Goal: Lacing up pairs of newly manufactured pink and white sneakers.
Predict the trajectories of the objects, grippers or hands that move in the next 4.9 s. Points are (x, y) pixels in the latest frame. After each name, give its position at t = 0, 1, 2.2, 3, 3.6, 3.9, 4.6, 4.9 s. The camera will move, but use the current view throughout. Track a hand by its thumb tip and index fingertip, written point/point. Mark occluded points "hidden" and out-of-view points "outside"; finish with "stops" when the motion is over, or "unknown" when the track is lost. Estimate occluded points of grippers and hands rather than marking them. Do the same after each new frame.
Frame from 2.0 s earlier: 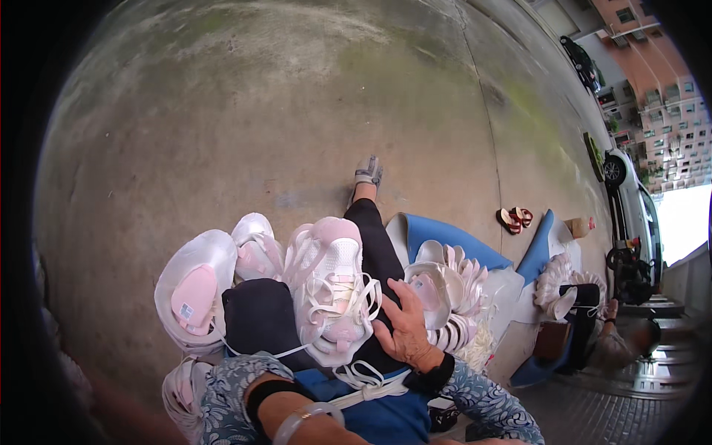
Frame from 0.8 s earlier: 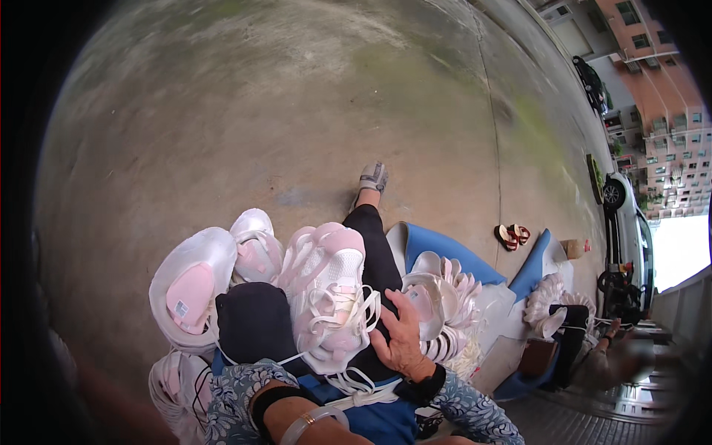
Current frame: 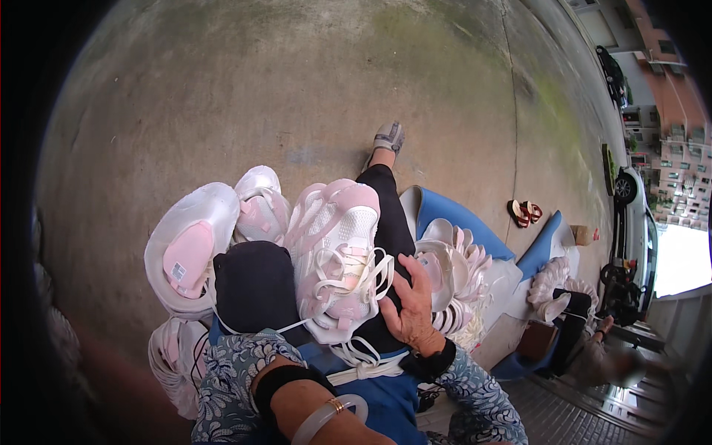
left hand: outside outside/(577, 427) (384, 379)/(387, 362) (375, 396)/(389, 394) (379, 397)/(380, 385) (369, 404)/(367, 397) (367, 401)/(359, 393) (353, 421)/(364, 421)
right hand: (384, 300)/(387, 270) (384, 300)/(388, 270) (405, 358)/(402, 349) (403, 412)/(401, 407) (376, 403)/(378, 385) (376, 421)/(378, 398) (368, 416)/(365, 399) (383, 431)/(382, 422)

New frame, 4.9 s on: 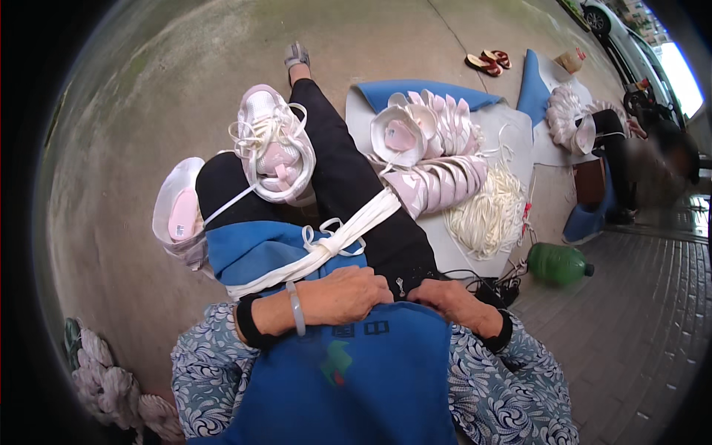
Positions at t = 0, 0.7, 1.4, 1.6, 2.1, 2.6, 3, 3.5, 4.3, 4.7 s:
left hand: (370, 306)/(386, 305) (370, 314)/(390, 309) (405, 297)/(390, 287) (399, 293)/(389, 286) (401, 290)/(392, 280) (401, 284)/(397, 266) (392, 259)/(401, 244) (392, 255)/(410, 238) (397, 263)/(413, 243) (395, 270)/(410, 248)
right hand: (418, 313)/(411, 301) (399, 299)/(396, 282) (425, 293)/(428, 283) (449, 293)/(453, 289) (428, 302)/(418, 290) (419, 282)/(422, 279) (415, 270)/(420, 269) (412, 264)/(421, 260) (428, 256)/(430, 256) (432, 282)/(433, 278)

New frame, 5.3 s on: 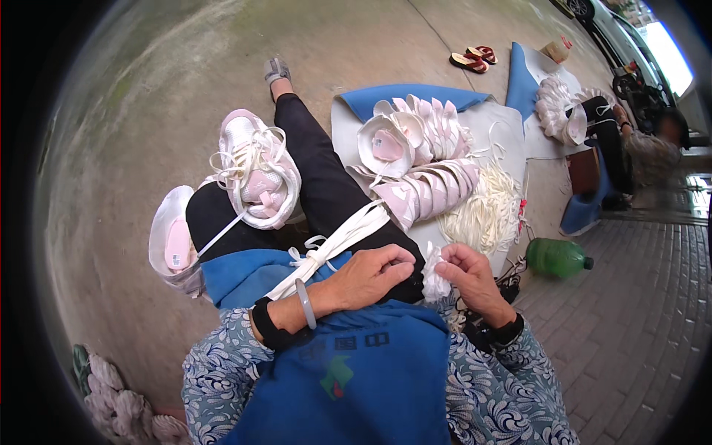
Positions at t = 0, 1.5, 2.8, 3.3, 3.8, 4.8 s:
crumpled white tissue: (436, 274) (376, 237) (424, 444) outside outside outside
left hand: (407, 274)/(406, 260) (380, 250)/(385, 232) outside outside outside unknown
right hand: (439, 267)/(436, 262) (405, 260)/(397, 231) (441, 283)/(430, 269) (438, 311)/(442, 305) (427, 305)/(425, 282) (426, 301)/(428, 282)

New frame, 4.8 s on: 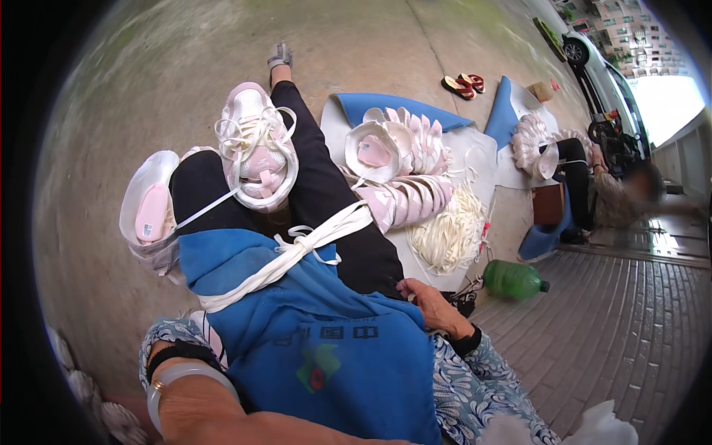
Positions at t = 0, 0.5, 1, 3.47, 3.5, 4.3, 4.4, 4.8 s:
crumpled white tissue: (595, 429) (630, 418) (607, 426) hidden hidden hidden hidden hidden
left hand: outside outside outside (380, 281)/(376, 275) (379, 284)/(370, 279) (377, 305)/(376, 299) (373, 295)/(371, 290) (362, 285)/(361, 276)
right hand: (399, 305)/(401, 287) (401, 302)/(402, 289) (393, 303)/(396, 290) (414, 299)/(406, 290) (415, 295)/(407, 287) (414, 297)/(405, 297) (411, 302)/(401, 304) (379, 284)/(371, 288)

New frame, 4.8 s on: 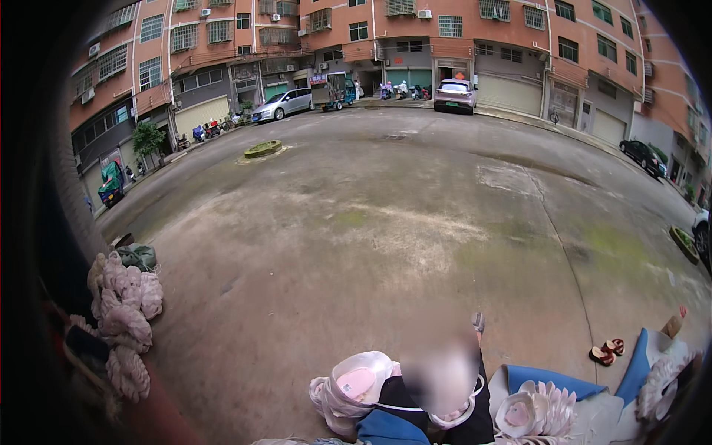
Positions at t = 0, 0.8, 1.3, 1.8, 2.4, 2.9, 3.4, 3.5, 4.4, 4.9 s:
left hand: outside outside outside outside (419, 418)/(425, 414) (406, 434)/(409, 427) (413, 437)/(413, 434) (412, 436)/(411, 433) (418, 436)/(416, 431) (354, 393)/(354, 394)

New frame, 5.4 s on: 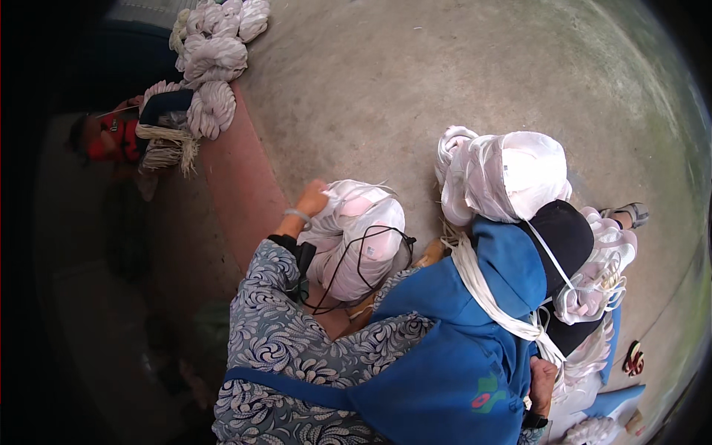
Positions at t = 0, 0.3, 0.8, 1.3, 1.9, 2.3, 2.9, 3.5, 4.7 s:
laced pink and white sneaker upper: (597, 276) (597, 276) (597, 276) (597, 276) (597, 276) (597, 276) (595, 276) (594, 277) (582, 252)
crumpled white tissue: (329, 195) (332, 213) (336, 239) (333, 227) hidden hidden hidden hidden hidden
left hand: (325, 197)/(326, 192) (302, 230)/(299, 231) (335, 241)/(331, 236) (324, 221)/(321, 220) (323, 228)/(310, 225) (359, 169)/(353, 171) (574, 272)/(580, 262) (545, 321)/(559, 306) (591, 215)/(586, 208)

